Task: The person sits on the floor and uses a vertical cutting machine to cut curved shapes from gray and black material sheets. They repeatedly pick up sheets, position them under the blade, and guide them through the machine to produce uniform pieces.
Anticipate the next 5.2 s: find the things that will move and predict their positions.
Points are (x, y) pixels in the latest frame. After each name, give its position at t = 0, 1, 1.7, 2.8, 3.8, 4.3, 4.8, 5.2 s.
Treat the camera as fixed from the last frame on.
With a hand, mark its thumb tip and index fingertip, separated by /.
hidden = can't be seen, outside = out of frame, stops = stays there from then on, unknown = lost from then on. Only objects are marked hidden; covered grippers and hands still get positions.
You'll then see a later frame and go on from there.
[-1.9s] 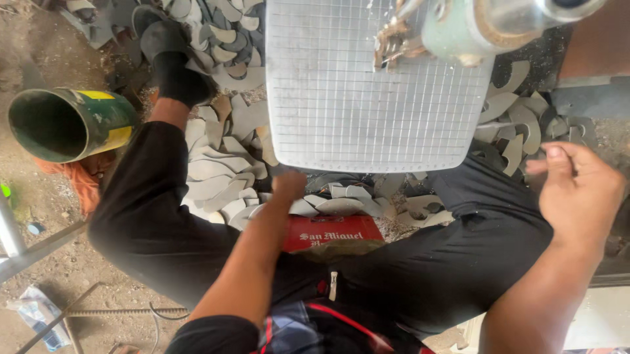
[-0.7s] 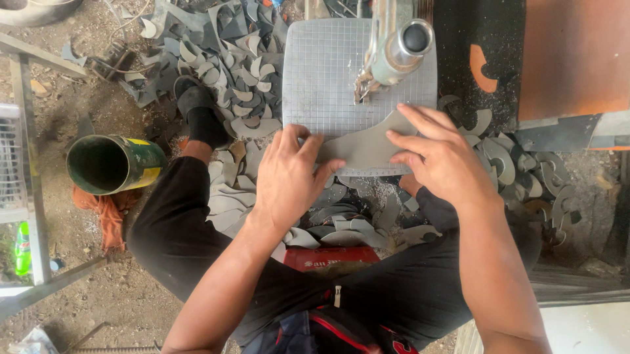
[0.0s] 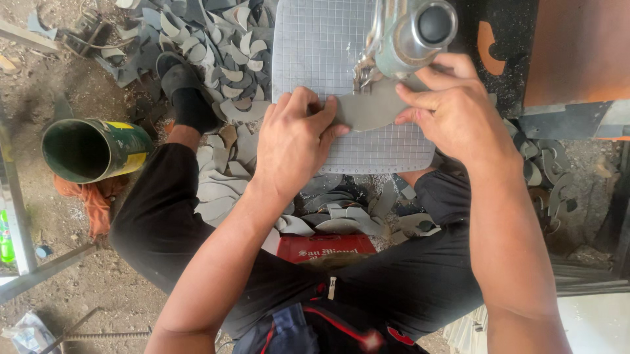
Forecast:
light gray curved sheet piece: (366, 109) (369, 101) (357, 82) (362, 88) (364, 78) (363, 73) (359, 73) (359, 65)
left hand: (345, 130)/(335, 101) (330, 93)/(339, 61) (341, 50)/(344, 11) (344, 112)/(333, 69) (346, 73)/(360, 31) (355, 56)/(374, 21) (352, 118)/(343, 87) (350, 100)/(346, 77)
right hand: (411, 109)/(395, 88) (377, 125)/(397, 97) (351, 112)/(382, 96) (351, 145)/(369, 116) (338, 118)/(352, 98) (336, 105)/(350, 88) (399, 97)/(391, 78) (403, 74)/(393, 53)

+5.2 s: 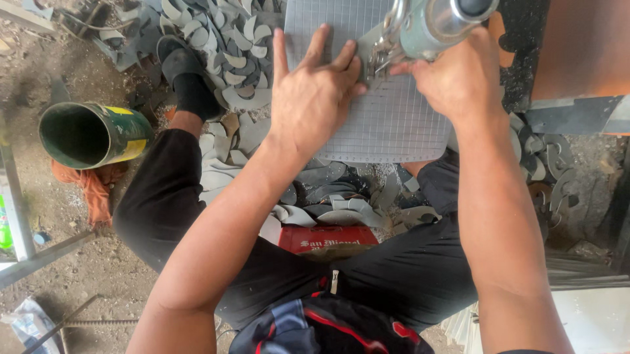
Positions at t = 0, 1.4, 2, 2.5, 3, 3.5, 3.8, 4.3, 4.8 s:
light gray curved sheet piece: (371, 49) (502, 51) hidden hidden hidden hidden hidden hidden hidden
black curved sheet piece: hidden hidden hidden (325, 188) (353, 245) (349, 136) (370, 126) (376, 104) (375, 100)
left hand: (360, 85)/(356, 62) (277, 19)/(276, 41) (324, 189)/(322, 187) (302, 190)/(302, 186) (335, 285)/(324, 275) (358, 186)/(357, 173) (334, 149)/(335, 123) (350, 126)/(344, 104) (347, 117)/(341, 99)
right hand: (415, 59)/(406, 37) (511, 52)/(514, 42) (558, 119)/(565, 105) (509, 127)/(507, 117) (360, 246)/(375, 219) (384, 145)/(374, 124) (399, 150)/(396, 114) (412, 115)/(403, 85) (404, 114)/(401, 82)

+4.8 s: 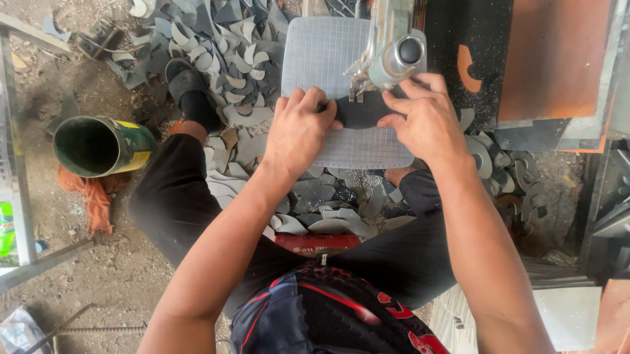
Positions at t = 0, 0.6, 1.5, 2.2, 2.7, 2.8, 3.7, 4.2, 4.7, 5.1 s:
black curved sheet piece: (361, 112) (366, 97) (355, 95) (357, 104) (360, 102) (362, 101) (363, 94) (358, 86) (356, 84) (355, 80)
left hand: (338, 126)/(332, 111) (333, 100)/(340, 80) (331, 75)/(341, 48) (348, 132)/(337, 95) (349, 122)/(339, 80) (350, 118)/(339, 77) (348, 86)/(356, 47) (349, 71)/(356, 34) (349, 113)/(342, 96) (343, 107)/(340, 90)
right hand: (387, 124)/(383, 97) (373, 121)/(391, 93) (355, 119)/(380, 107) (379, 142)/(376, 115) (364, 143)/(371, 119) (359, 141)/(369, 116) (343, 119)/(360, 97) (342, 109)/(361, 93) (388, 90)/(379, 79) (383, 86)/(383, 63)

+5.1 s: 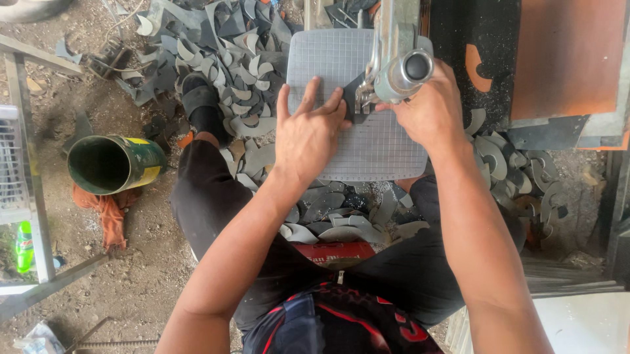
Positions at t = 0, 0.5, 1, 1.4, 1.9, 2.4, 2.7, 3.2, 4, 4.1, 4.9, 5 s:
black curved sheet piece: (357, 94) (358, 83) (362, 75) (482, 51) hidden hidden hidden hidden hidden hidden hidden hidden
dark gray curved sheet piece: hidden hidden hidden hidden hidden (325, 225) (361, 187) (361, 136) (361, 124) (362, 120) (368, 105) (367, 106)
left hand: (345, 123)/(342, 105) (347, 111)/(346, 91) (348, 95)/(351, 76) (268, 67)/(261, 58) (292, 197)/(273, 203) (313, 254)/(310, 230) (315, 214)/(338, 170) (331, 150)/(336, 125) (333, 136)/(336, 109) (335, 134)/(335, 108) (358, 129)/(342, 107) (359, 129)/(341, 106)
right hand: (386, 100)/(386, 77) (393, 89)/(403, 66) (394, 89)/(406, 64) (510, 57)/(509, 53) (523, 150)/(541, 141) (484, 147)/(488, 125) (407, 210)/(404, 176) (396, 153)/(391, 140) (400, 133)/(391, 126) (404, 123)/(395, 116) (413, 62)/(417, 58) (418, 59)/(423, 59)

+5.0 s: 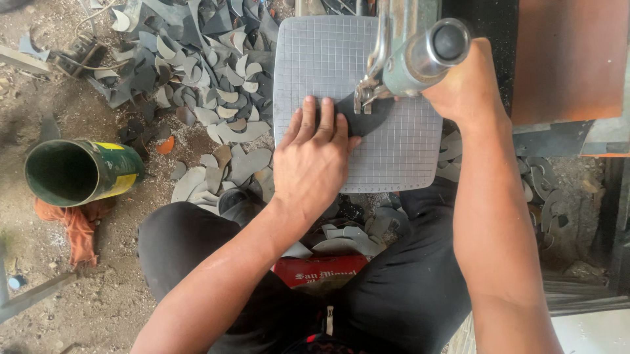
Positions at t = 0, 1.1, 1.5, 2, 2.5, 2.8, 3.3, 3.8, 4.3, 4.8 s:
dark gray curved sheet piece: (364, 115) (354, 106) (360, 90) (357, 80) (355, 81) (353, 73) (346, 67) (342, 61) (340, 58) (346, 48)
left hand: (356, 140)/(336, 115) (349, 170)/(337, 131) (371, 168)/(359, 133) (393, 159)/(376, 119) (345, 143)/(344, 99) (347, 140)/(342, 97) (347, 132)/(339, 93) (346, 127)/(338, 90) (343, 121)/(336, 86) (342, 118)/(354, 76)
right hand: (418, 66)/(423, 66) (378, 121)/(380, 102) (387, 108)/(386, 100) (389, 99)/(386, 86) (360, 148)/(380, 126) (367, 140)/(381, 117) (376, 125)/(381, 102) (390, 111)/(385, 83) (393, 105)/(399, 62) (389, 80)/(400, 61)

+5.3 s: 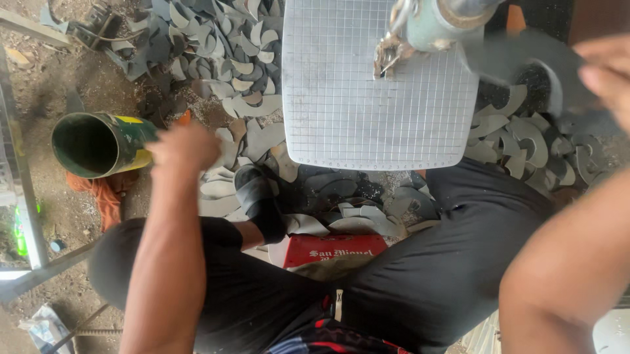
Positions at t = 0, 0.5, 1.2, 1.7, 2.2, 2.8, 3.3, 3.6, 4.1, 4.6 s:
wide black curved sheet piece: hidden hidden (353, 161) (369, 92) (368, 81) (370, 78) (373, 74) (374, 76) (371, 71) (366, 79)
left hand: (220, 148)/(208, 138) (328, 194)/(319, 192) (363, 187)/(369, 181) (337, 118)/(334, 66) (335, 107)/(332, 58) (343, 103)/(333, 57) (354, 104)/(332, 62) (365, 106)/(337, 69) (376, 102)/(343, 69) (333, 141)/(336, 104)
right hand: (560, 79)/(559, 62) (578, 113)/(585, 95) (447, 160)/(446, 114) (417, 120)/(399, 100) (417, 104)/(400, 85) (428, 85)/(411, 73) (425, 60)/(427, 41) (437, 36)/(443, 21) (468, 2)/(475, 6) (381, 112)/(398, 83)

